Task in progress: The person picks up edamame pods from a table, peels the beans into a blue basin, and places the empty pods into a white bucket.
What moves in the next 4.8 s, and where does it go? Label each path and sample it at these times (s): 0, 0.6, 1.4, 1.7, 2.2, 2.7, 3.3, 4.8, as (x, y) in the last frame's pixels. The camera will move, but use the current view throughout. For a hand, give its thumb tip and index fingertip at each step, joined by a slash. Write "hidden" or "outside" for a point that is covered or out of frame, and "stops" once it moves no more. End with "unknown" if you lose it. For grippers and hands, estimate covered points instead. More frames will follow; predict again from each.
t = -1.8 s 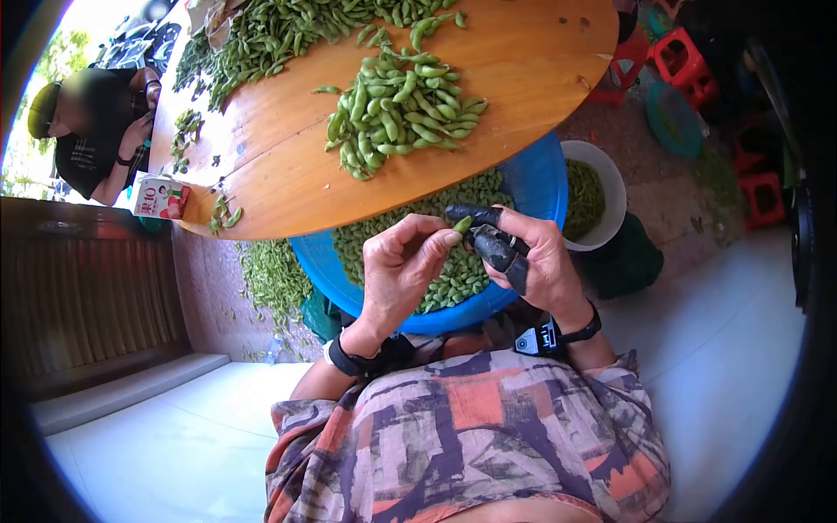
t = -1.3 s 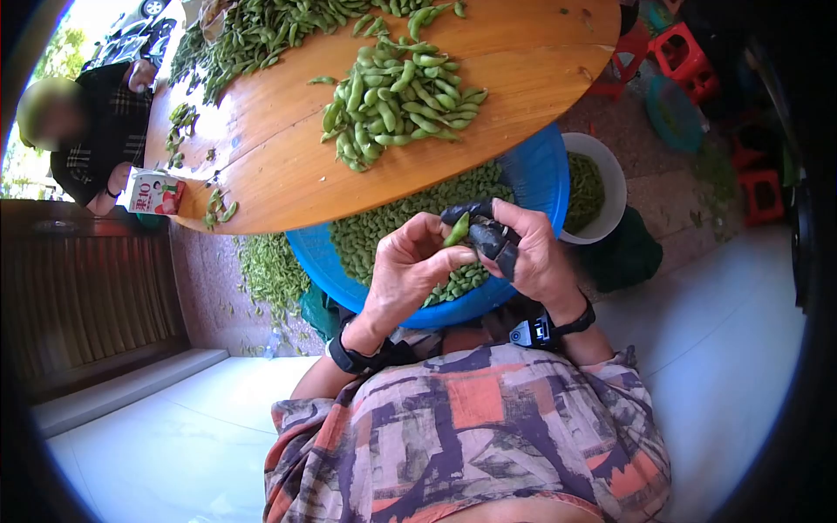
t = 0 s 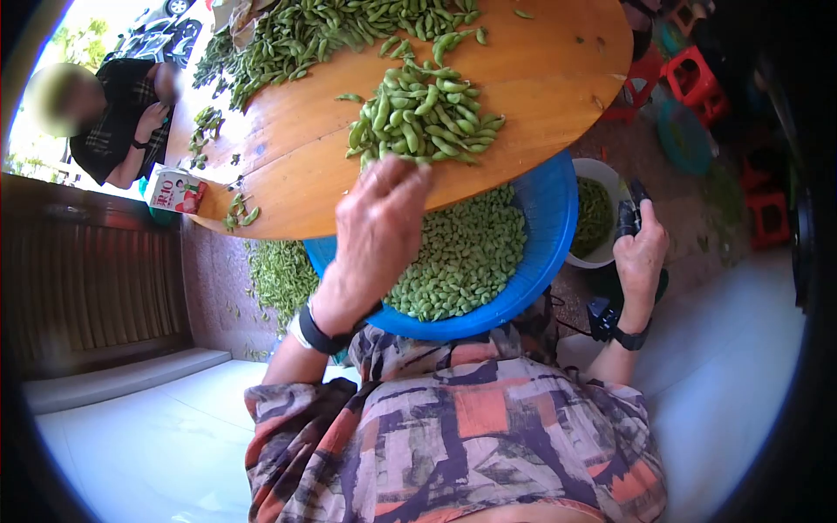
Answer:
green edamame pod: hidden (450, 204) (474, 249) (466, 245) (457, 240) (518, 221) hidden hidden
green edamame pod: hidden (458, 168) (458, 168) (458, 168) (458, 168) (458, 168) (489, 210) (458, 243)
left hand: (414, 195)/(429, 176) (441, 222)/(435, 208) (468, 260)/(463, 256) (465, 252)/(471, 264) (460, 243)/(462, 245) (472, 255)/(479, 237) (472, 222)/(471, 213) (459, 244)/(474, 240)
right hand: (634, 232)/(631, 196) (493, 231)/(478, 232) (502, 246)/(485, 260) (491, 256)/(488, 257) (485, 262)/(478, 246) (546, 245)/(543, 234) (517, 238)/(503, 214) (479, 264)/(471, 240)

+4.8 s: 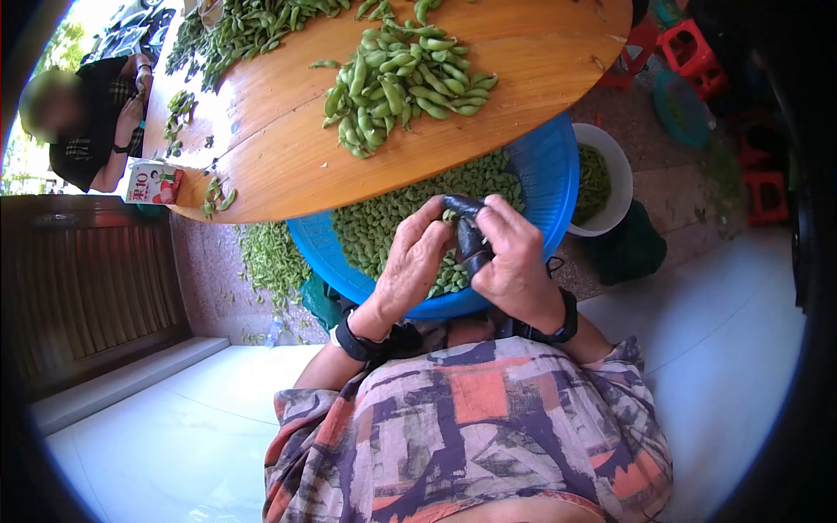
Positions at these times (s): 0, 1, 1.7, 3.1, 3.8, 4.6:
green edamame pod: (450, 214) (463, 215) (455, 207) (567, 179) hidden hidden
green edamame pod: hidden hidden hidden hidden (441, 159) (471, 216)
left hand: (451, 216)/(468, 211) (460, 227)/(453, 231) (452, 224)/(464, 194) (465, 254)/(477, 250) (435, 170)/(430, 159) (461, 221)/(457, 224)
right hand: (475, 237)/(465, 211) (490, 228)/(477, 236) (484, 230)/(478, 219) (594, 182)/(592, 175) (507, 215)/(488, 194) (501, 228)/(487, 233)

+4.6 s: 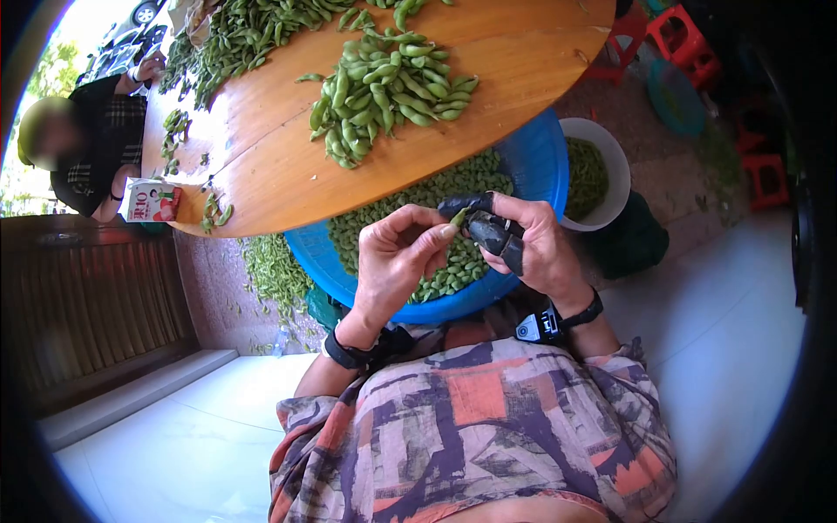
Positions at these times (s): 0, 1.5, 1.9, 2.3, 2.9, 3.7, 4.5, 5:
green edamame pod: (458, 220) hidden (602, 157) hidden hidden hidden hidden hidden
green edamame pod: hidden hidden hidden (362, 64) (448, 214) (458, 231) (439, 228) (455, 211)
left hand: (448, 225)/(445, 227) (433, 231)/(447, 231) (418, 213)/(440, 191) (374, 72)/(376, 54) (445, 230)/(449, 220) (453, 246)/(450, 244) (446, 234)/(442, 246) (450, 232)/(460, 220)
right hand: (487, 230)/(474, 236) (473, 238)/(462, 221) (629, 200)/(621, 168) (612, 195)/(607, 157) (479, 233)/(459, 224) (487, 256)/(469, 236) (477, 248)/(468, 233) (478, 224)/(467, 200)

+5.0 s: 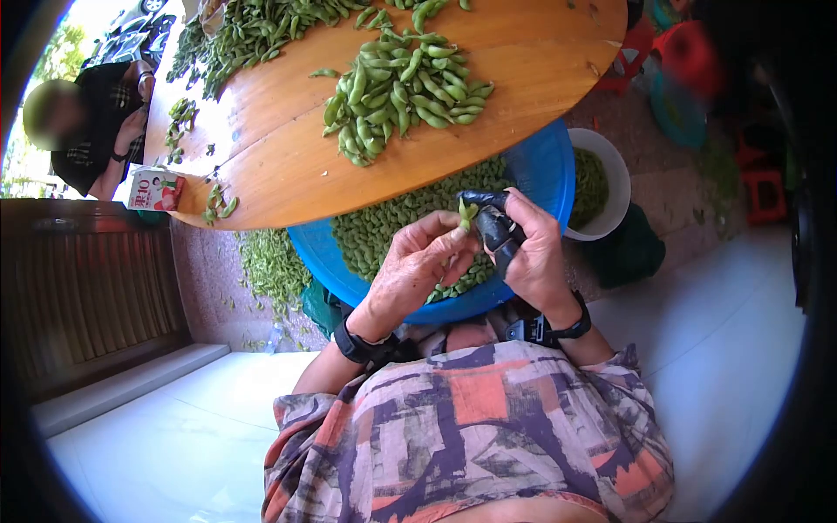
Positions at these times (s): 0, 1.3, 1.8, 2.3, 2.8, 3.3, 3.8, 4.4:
green edamame pod: (466, 214) (445, 214) hidden hidden hidden hidden hidden hidden
green edamame pod: hidden hidden hidden (405, 147) (455, 202) (454, 232) (444, 223) (449, 215)
left hand: (459, 235)/(470, 223) (452, 229)/(455, 238) (415, 148)/(420, 115) (381, 159)/(382, 167) (433, 220)/(428, 216) (469, 243)/(460, 217) (439, 235)/(462, 213) (444, 227)/(464, 198)
right hand: (487, 228)/(478, 204) (483, 243)/(468, 220) (620, 205)/(621, 172) (505, 230)/(480, 204) (493, 219)/(462, 224) (480, 255)/(474, 244) (475, 253)/(468, 237) (474, 238)/(466, 216)

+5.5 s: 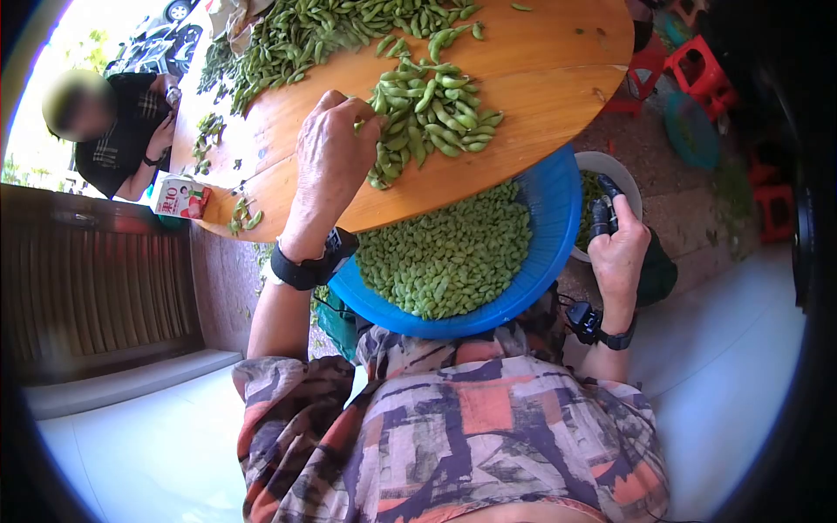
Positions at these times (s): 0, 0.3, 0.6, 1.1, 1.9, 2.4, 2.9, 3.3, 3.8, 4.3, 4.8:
green edamame pod: hidden hidden (480, 229) (480, 238) (483, 249) (471, 241) (477, 235) hidden hidden hidden hidden
green edamame pod: hidden hidden hidden hidden hidden hidden hidden hidden hidden (482, 229) (474, 251)
left hand: (370, 120)/(364, 115) (400, 152)/(399, 143) (472, 246)/(468, 239) (470, 253)/(463, 249) (468, 258)/(465, 257) (462, 240)/(470, 261) (469, 257)/(483, 247) (430, 153)/(449, 134) (437, 137)/(442, 127) (468, 239)/(466, 231) (472, 266)/(470, 257)
right hand: (607, 220)/(605, 191) (559, 220)/(547, 194) (509, 246)/(496, 251) (505, 250)/(493, 257) (510, 246)/(485, 252) (493, 264)/(483, 255) (506, 259)/(493, 235) (627, 232)/(628, 199) (553, 217)/(546, 189) (504, 243)/(486, 239) (494, 258)/(482, 255)

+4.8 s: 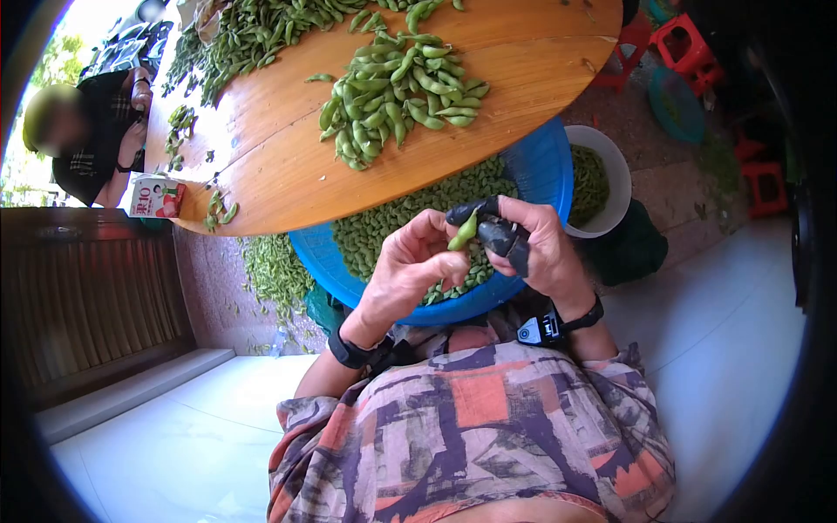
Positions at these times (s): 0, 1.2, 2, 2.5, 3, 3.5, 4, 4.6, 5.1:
green edamame pod: (463, 233) (571, 165) hidden hidden hidden hidden hidden hidden hidden
green edamame pod: hidden hidden (472, 211) (471, 222) (465, 232) (465, 216) (468, 213) (466, 220) (456, 219)
left hand: (462, 249)/(459, 239) (445, 238)/(462, 219) (455, 224)/(458, 210) (464, 229)/(461, 229) (472, 230)/(470, 238) (459, 232)/(471, 214) (462, 226)/(456, 232) (458, 227)/(455, 236) (450, 233)/(450, 219)
right hand: (485, 239)/(472, 236) (591, 208)/(590, 186) (488, 225)/(476, 200) (493, 236)/(480, 216) (489, 243)/(486, 231) (487, 233)/(484, 210) (491, 229)/(490, 246) (477, 227)/(475, 233) (482, 243)/(470, 230)

